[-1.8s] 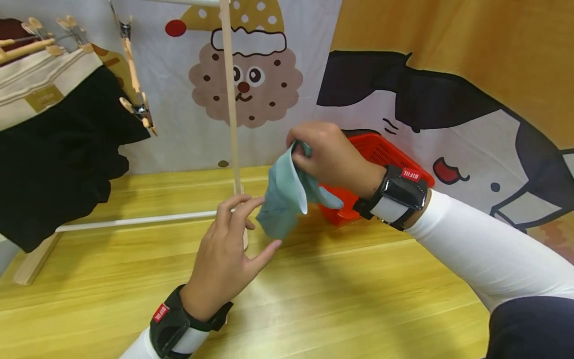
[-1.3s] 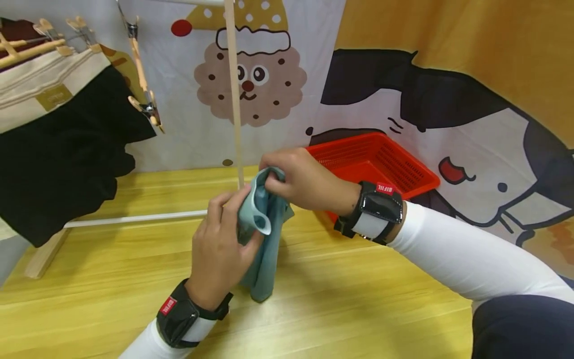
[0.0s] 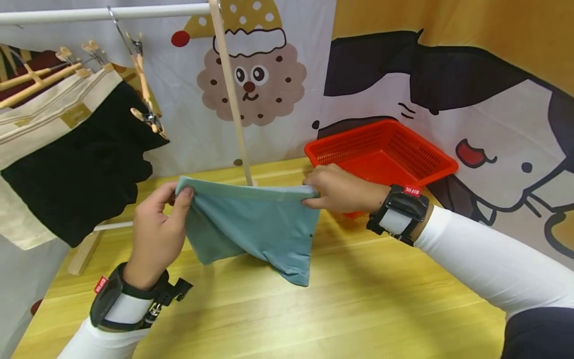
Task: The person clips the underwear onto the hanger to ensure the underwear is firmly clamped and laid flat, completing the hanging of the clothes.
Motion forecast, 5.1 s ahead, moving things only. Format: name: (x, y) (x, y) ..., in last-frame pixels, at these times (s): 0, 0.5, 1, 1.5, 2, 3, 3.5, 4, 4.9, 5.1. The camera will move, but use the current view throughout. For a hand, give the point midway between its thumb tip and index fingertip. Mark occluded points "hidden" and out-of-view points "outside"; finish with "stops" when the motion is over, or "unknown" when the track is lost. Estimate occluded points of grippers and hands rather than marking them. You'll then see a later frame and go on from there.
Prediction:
teal boxer underwear: (253, 223) (251, 217) (248, 214) (260, 204) (255, 186) (258, 242) (262, 258) (267, 257) stops
left hand: (190, 188) (171, 183) (163, 180) (169, 181) (164, 170) (195, 271) (207, 291) (226, 258) (159, 155) (134, 100)
right hand: (311, 203) (320, 186) (334, 173) (339, 139) (328, 133) (322, 245) (331, 268) (307, 247) (307, 247) unknown

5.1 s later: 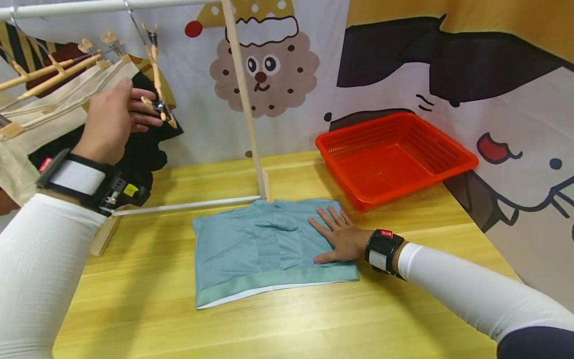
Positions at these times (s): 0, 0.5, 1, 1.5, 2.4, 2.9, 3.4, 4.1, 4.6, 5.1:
teal boxer underwear: (270, 249) (270, 249) (270, 249) (270, 249) (270, 249) (270, 249) (270, 249) (270, 249) (269, 230) (268, 231)
wooden clip hanger: (156, 72) (157, 73) (156, 69) (140, 75) (200, 239) (264, 269) (283, 284) (283, 291) stops
left hand: (147, 91) (168, 77) (170, 81) (153, 93) (193, 264) (248, 289) (260, 299) (332, 261) (356, 264) (345, 265)

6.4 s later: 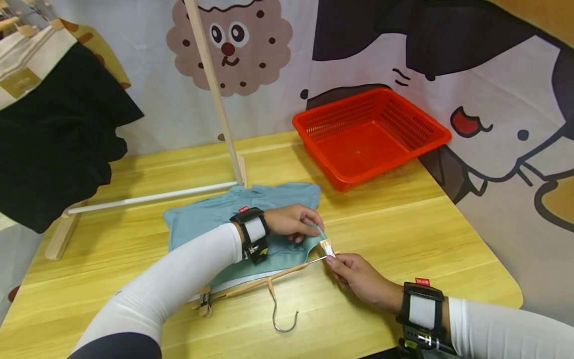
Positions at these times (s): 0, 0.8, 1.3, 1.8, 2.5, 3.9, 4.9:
teal boxer underwear: (240, 223) (241, 222) (239, 220) (245, 234) (245, 234) (246, 220) (245, 216)
left hand: (325, 235) (330, 238) (334, 238) (297, 225) (194, 269) (203, 317) (203, 303)
right hand: (334, 270) (334, 270) (330, 270) (336, 282) (281, 253) (188, 284) (183, 265)

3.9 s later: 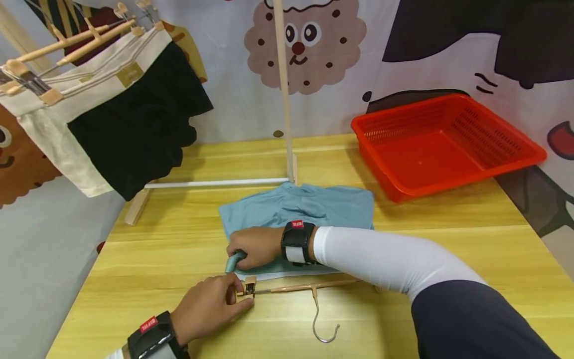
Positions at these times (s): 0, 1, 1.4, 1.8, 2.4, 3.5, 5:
teal boxer underwear: (298, 217) (297, 213) (297, 213) (296, 212) (296, 213) (297, 227) (295, 229)
wooden clip hanger: (313, 286) (312, 277) (312, 279) (312, 279) (311, 278) (312, 280) (290, 218)
left hand: (252, 302) (253, 289) (253, 294) (252, 294) (252, 294) (254, 296) (252, 226)
right hand: (240, 268) (238, 250) (239, 249) (239, 253) (242, 259) (303, 254) (328, 227)

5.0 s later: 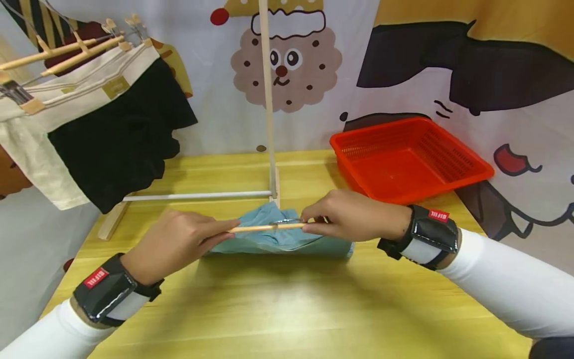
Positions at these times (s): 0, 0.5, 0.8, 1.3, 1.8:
teal boxer underwear: (278, 237) (233, 223) (180, 213) (141, 149) (151, 132)
wooden clip hanger: (274, 227) (211, 184) (169, 149) (120, 68) (110, 51)
left hand: (238, 236) (170, 202) (123, 170) (77, 93) (73, 74)
right hand: (308, 235) (277, 114) (266, 109) stops

